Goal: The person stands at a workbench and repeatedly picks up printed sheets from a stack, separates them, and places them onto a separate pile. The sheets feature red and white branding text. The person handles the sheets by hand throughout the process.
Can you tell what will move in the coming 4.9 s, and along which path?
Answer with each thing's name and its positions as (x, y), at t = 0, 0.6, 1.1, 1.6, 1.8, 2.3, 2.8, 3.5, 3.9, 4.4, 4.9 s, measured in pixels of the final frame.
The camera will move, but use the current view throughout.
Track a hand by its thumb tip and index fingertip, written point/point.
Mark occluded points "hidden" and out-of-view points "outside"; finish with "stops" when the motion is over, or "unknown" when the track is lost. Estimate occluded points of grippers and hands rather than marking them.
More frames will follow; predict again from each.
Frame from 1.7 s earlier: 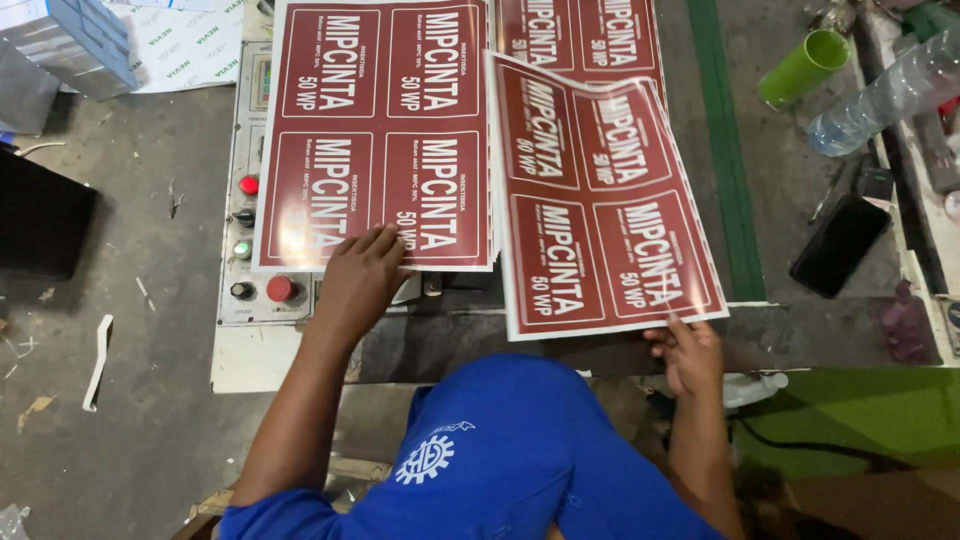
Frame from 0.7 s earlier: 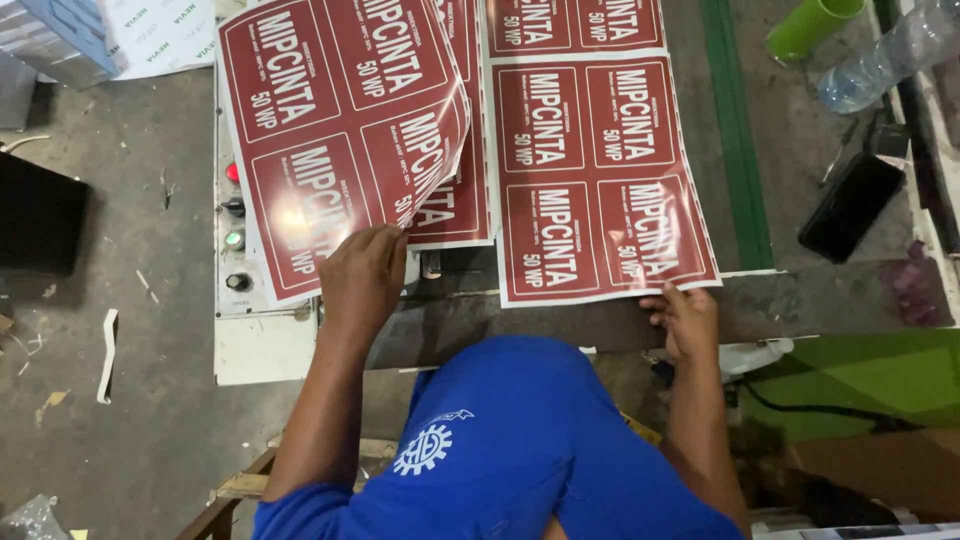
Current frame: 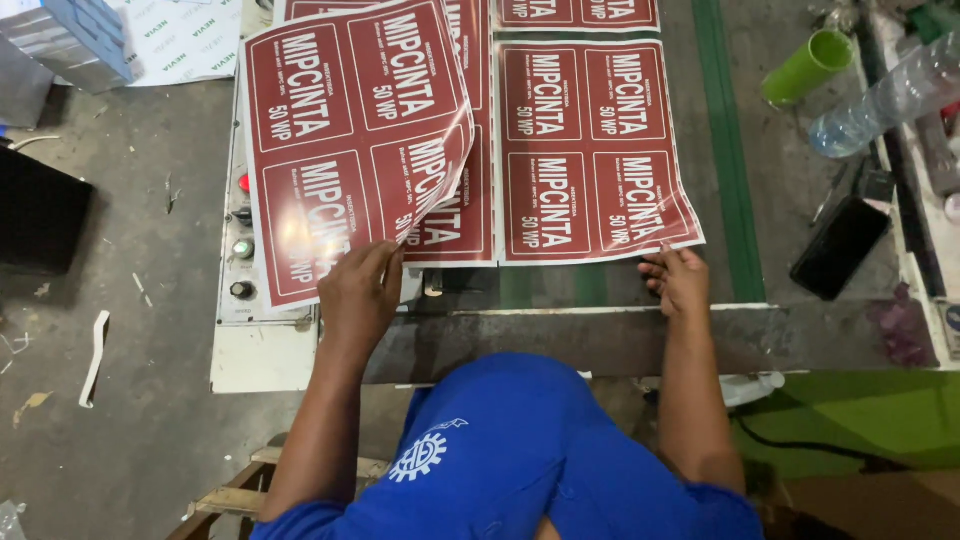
red and white printed sheet: (586, 145) (570, 36) (570, 36) (570, 36) (570, 36) (570, 36) hidden hidden hidden hidden hidden
red and white printed sheet: (362, 141) (401, 131) (509, 169) (605, 220) (597, 224) (586, 151) outside stops
red and white printed sheet: hidden (279, 188) (279, 188) (375, 125) (380, 128) (384, 132) (420, 159) (565, 191) (582, 212) (578, 199) (575, 112)
left hand: (399, 253)/(394, 245) (470, 253)/(472, 236) (441, 260)/(436, 229) (395, 249)/(393, 241) (392, 238)/(386, 235) (398, 241)/(394, 234) (494, 282)/(492, 264) (214, 293)/(208, 303) (245, 291)/(222, 301) (233, 293)/(214, 297) (427, 273)/(412, 229)
right hand: (667, 246)/(661, 252) (571, 252)/(562, 239) (619, 272)/(617, 264) (682, 327)/(678, 325) (671, 333)/(669, 330) (645, 247)/(642, 247) (553, 286)/(545, 267) (659, 310)/(656, 303) (672, 331)/(669, 322) (665, 321)/(660, 316) (656, 215)/(650, 219)

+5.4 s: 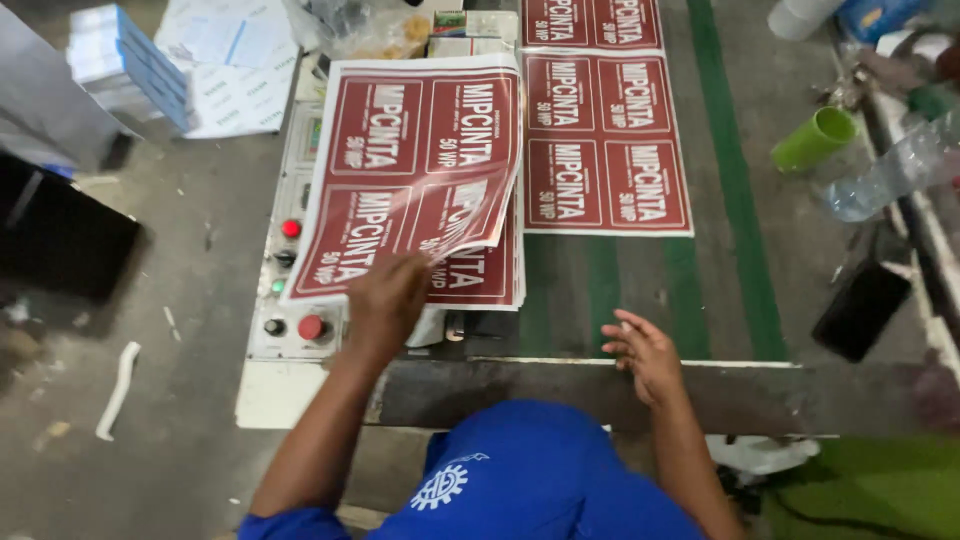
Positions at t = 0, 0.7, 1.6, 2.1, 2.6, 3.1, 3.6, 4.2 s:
red and white printed sheet: (418, 177) (554, 233) (567, 192) (554, 121) stops
red and white printed sheet: hidden (382, 182) (380, 199) (425, 212) (541, 226) (580, 256) (569, 199) (561, 136)
red and white printed sheet: hidden hidden hidden (297, 231) (297, 231) (380, 186) (375, 186) (418, 202)
left hand: (433, 279)/(430, 271) (454, 323)/(442, 286) (399, 310)/(396, 297) (500, 334)/(500, 307) (432, 319)/(420, 290) (398, 308)/(395, 299) (400, 318)/(394, 303) (489, 333)/(489, 315)
right hand: (623, 322)/(615, 308) (654, 337)/(654, 332) (633, 269)/(630, 268) (546, 328)/(533, 310) (656, 332)/(650, 325) (674, 361)/(670, 353) (654, 297)/(650, 291) (549, 327)/(539, 306)

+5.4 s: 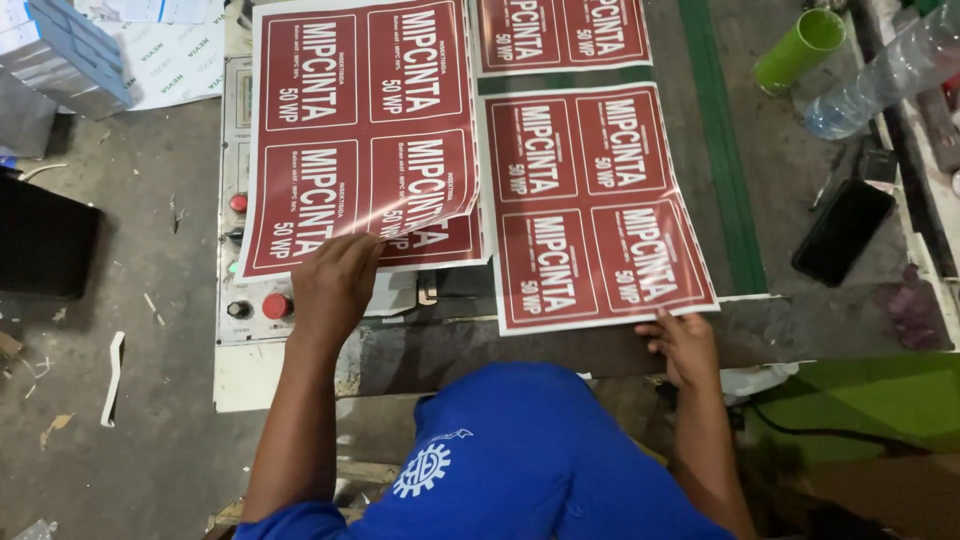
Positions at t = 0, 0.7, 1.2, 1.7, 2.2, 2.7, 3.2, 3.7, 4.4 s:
red and white printed sheet: (585, 201) (535, 20) (535, 20) (535, 20) (535, 20) (535, 20) (535, 20) hidden hidden
red and white printed sheet: (365, 131) (411, 164) (523, 186) (591, 224) (576, 186) (550, 31) stops
red and white printed sheet: hidden (273, 190) (273, 190) (357, 128) (368, 153) (399, 176) (527, 181) (604, 229) (580, 177)
red and white printed sheet: hidden hidden hidden hidden hidden (264, 195) (264, 195) (352, 132) (367, 150)
left hand: (378, 247)/(374, 241) (489, 292)/(488, 274) (435, 277)/(421, 245) (379, 240)/(374, 239) (391, 263)/(385, 257) (491, 304)/(492, 285) (433, 274)/(420, 240) (383, 251)/(382, 245) (386, 259)/(381, 253)
right hand: (660, 311)/(657, 303) (570, 283)/(562, 268) (639, 291)/(635, 286) (676, 332)/(673, 327) (651, 284)/(646, 282) (579, 294)/(570, 281) (639, 291)/(638, 286) (695, 337)/(693, 332) (667, 284)/(660, 283)

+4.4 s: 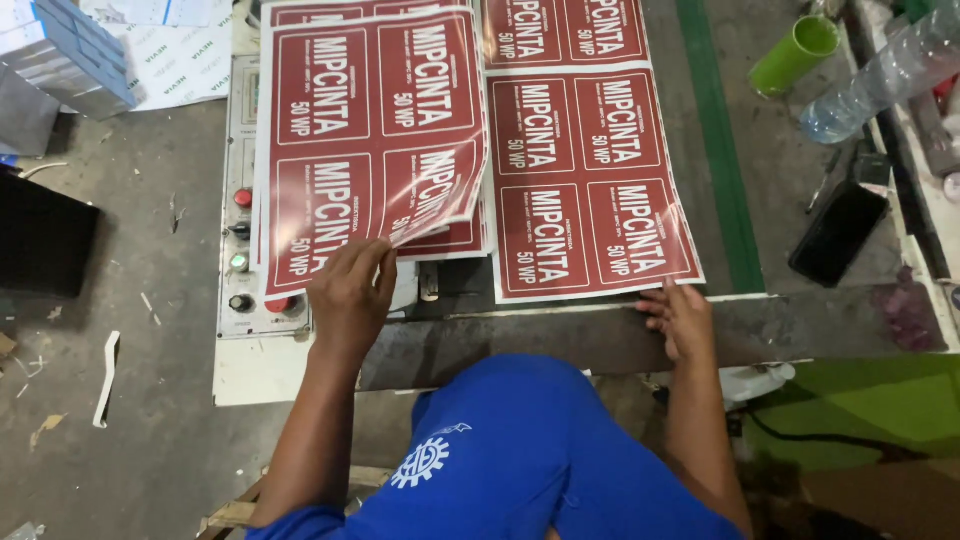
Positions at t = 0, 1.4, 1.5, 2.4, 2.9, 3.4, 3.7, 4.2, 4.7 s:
red and white printed sheet: (581, 177) outside outside outside outside outside hidden hidden hidden
red and white printed sheet: (377, 145) (590, 227) (591, 224) (567, 177) (520, 21) stops
red and white printed sheet: hidden (364, 130) (366, 126) (362, 142) (361, 158) (421, 180) (536, 187) (590, 224) (564, 147)
red and white printed sheet: hidden hidden hidden hidden hidden (283, 162) (283, 162) (361, 125) (356, 137)
left hand: (392, 254)/(387, 248) (390, 246)/(386, 238) (401, 255)/(393, 234) (389, 255)/(385, 246) (414, 276)/(411, 258) (503, 305)/(496, 278) (421, 275)/(404, 231) (377, 233)/(370, 234) (373, 236)/(368, 235)
right hand: (666, 283)/(659, 283) (694, 335)/(689, 330) (692, 339)/(687, 333) (662, 266)/(657, 265) (641, 253)/(634, 249) (569, 283)/(559, 279) (661, 298)/(656, 294) (692, 333)/(686, 328) (654, 239)/(648, 239)

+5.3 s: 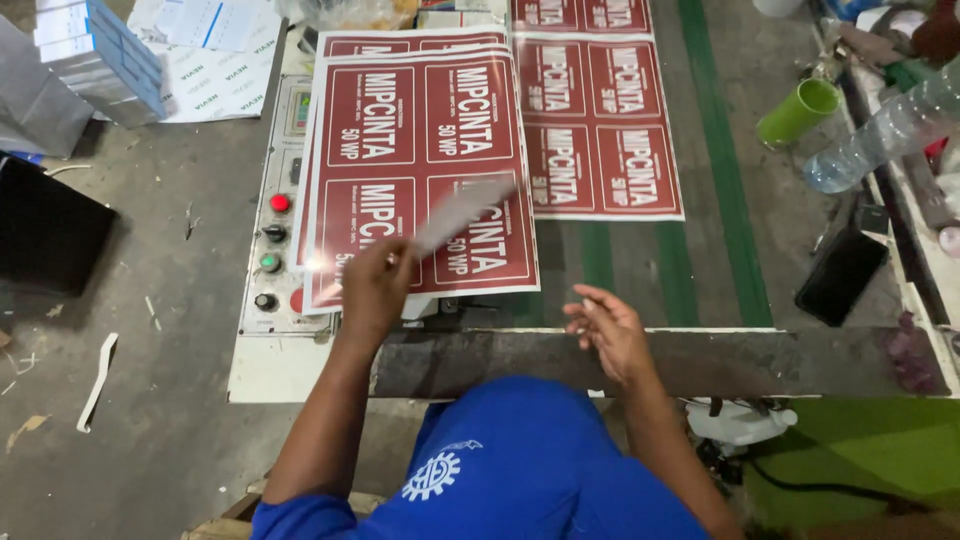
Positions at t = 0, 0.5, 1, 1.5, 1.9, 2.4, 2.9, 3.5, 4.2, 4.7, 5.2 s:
red and white printed sheet: (418, 170) (499, 179) (617, 219) (615, 177) (596, 115) (596, 115) (596, 115) (596, 115) (596, 115) hidden hidden
red and white printed sheet: hidden (361, 182) (413, 154) (431, 162) (423, 173) (482, 196) (617, 242) (601, 201) (563, 142) stops
red and white printed sheet: hidden hidden hidden hidden hidden (335, 163) (335, 163) (414, 168) (465, 196) (580, 246) (598, 259)
red and white printed sheet: hidden hidden hidden hidden hidden hidden hidden hidden (341, 186) (341, 186) (406, 175)
left hand: (414, 257)/(413, 250) (522, 325)/(528, 294) (412, 292)/(411, 268) (395, 280)/(396, 262) (405, 286)/(409, 262) (518, 329)/(518, 293) (418, 286)/(420, 263) (413, 273)/(414, 264) (524, 327)/(523, 302) (443, 299)/(432, 263) (423, 261)/(419, 257)
right hand: (590, 305)/(580, 290) (590, 294)/(585, 285) (690, 339)/(686, 334) (660, 292)/(656, 290) (651, 253)/(643, 255) (583, 306)/(574, 297) (691, 360)/(686, 354) (655, 302)/(648, 303) (558, 305)/(551, 291) (680, 354)/(679, 344) (693, 366)/(690, 359)

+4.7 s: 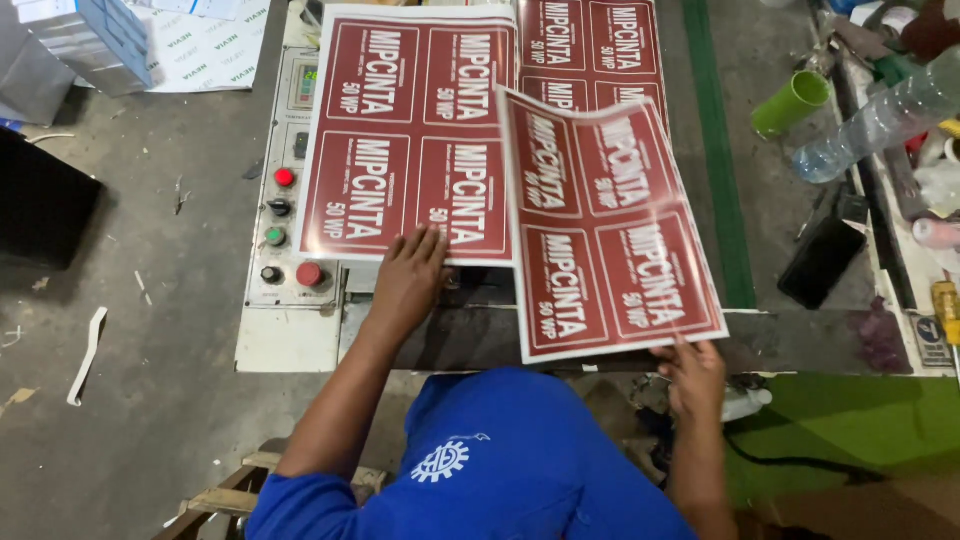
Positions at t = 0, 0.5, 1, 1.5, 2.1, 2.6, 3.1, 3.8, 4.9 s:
red and white printed sheet: (593, 222) (610, 235) (626, 184) (601, 35) (601, 35) (601, 35) (601, 35) (601, 35) hidden
red and white printed sheet: (414, 129) (463, 127) (547, 145) (642, 153) (557, 166) (610, 221) (600, 170) (623, 54) (623, 54)
red and white printed sheet: hidden hidden hidden (417, 130) (417, 130) (422, 111) (442, 112) (479, 132) (605, 215)
red and white printed sheet: hidden hidden hidden hidden hidden hidden hidden (329, 135) (409, 110)
left hand: (452, 271)/(442, 235) (437, 232)/(433, 227) (449, 248)/(446, 238) (535, 301)/(536, 281) (455, 260)/(437, 224) (418, 247)/(416, 243) (401, 221)/(401, 211) (538, 279)/(542, 253) (441, 233)/(439, 224)
right hand: (679, 333)/(678, 323) (690, 345)/(687, 338) (665, 277)/(663, 277) (576, 309)/(565, 296) (637, 296)/(635, 285) (683, 339)/(682, 331) (658, 279)/(656, 275) (573, 270)/(565, 255) (675, 331)/(671, 326)

